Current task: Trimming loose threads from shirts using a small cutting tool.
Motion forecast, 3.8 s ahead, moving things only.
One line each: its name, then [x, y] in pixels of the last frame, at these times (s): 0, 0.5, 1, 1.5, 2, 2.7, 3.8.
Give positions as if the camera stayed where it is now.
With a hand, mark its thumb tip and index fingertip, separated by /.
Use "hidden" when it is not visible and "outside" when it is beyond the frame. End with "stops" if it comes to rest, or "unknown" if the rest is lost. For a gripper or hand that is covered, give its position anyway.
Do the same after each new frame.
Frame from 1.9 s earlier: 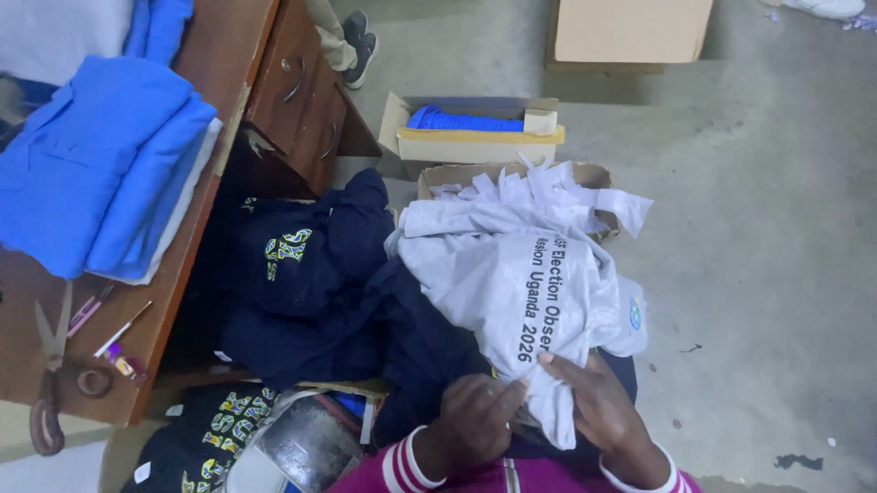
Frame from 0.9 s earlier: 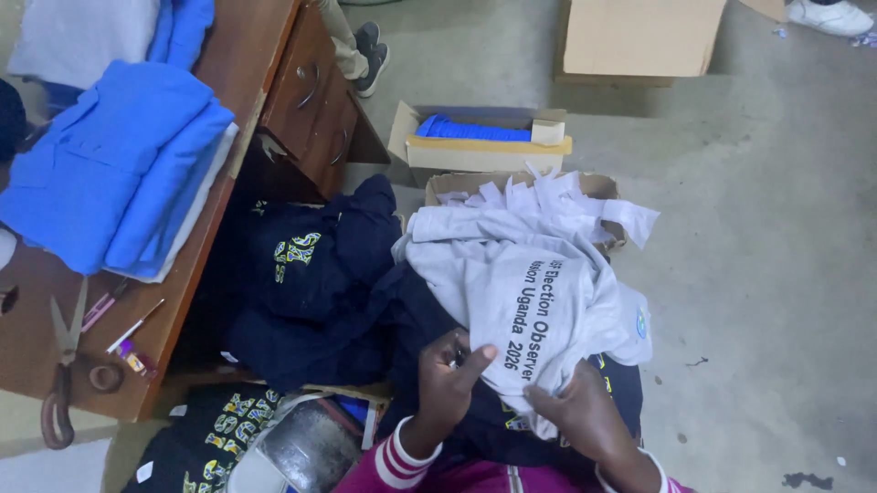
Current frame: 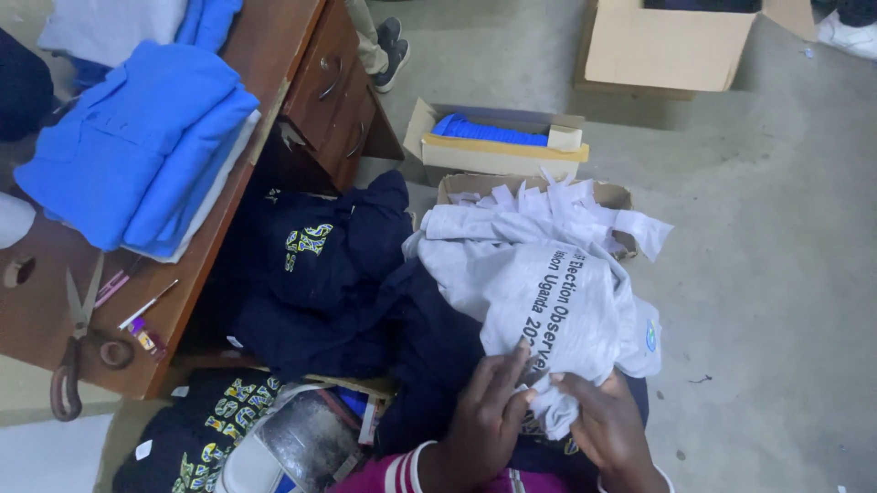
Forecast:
left hand: [528, 394]/[519, 349] [517, 395]/[520, 368] [513, 391]/[522, 372] [509, 387]/[517, 371] [511, 389]/[520, 373] [511, 388]/[520, 369] [518, 383]/[537, 365]
right hand: [555, 373]/[551, 321] [569, 382]/[573, 339] [569, 400]/[564, 370] [562, 395]/[566, 350] [560, 410]/[566, 386] [577, 388]/[586, 327] [579, 370]/[585, 321]

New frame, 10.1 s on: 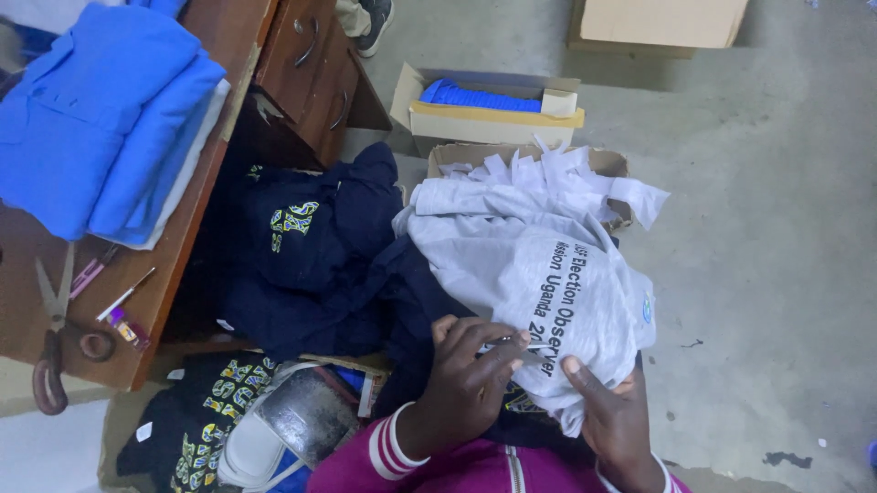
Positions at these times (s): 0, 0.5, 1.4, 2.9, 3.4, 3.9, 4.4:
right hand: [566, 362]/[574, 312] [563, 363]/[571, 314] [561, 366]/[567, 321] [555, 370]/[562, 330] [554, 372]/[562, 335] stops

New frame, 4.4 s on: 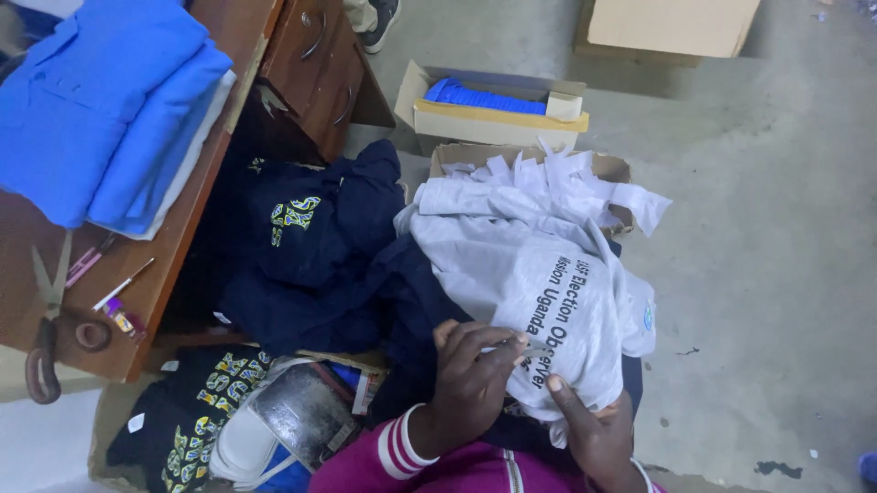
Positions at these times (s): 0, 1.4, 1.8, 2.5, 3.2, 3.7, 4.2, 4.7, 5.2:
left hand: [517, 348]/[524, 344] [513, 355]/[525, 337] [516, 346]/[525, 341] [513, 344]/[523, 336] [513, 346]/[523, 343] [523, 359]/[536, 337] [526, 355]/[543, 332] [527, 349]/[540, 336] [521, 344]/[532, 332]
right hand: [553, 381]/[564, 345] [552, 384]/[565, 346] [548, 386]/[558, 351] [549, 387]/[560, 349] [549, 388]/[556, 389] [569, 355]/[580, 311] [568, 355]/[581, 307] [563, 359]/[580, 310] [564, 361]/[578, 310]

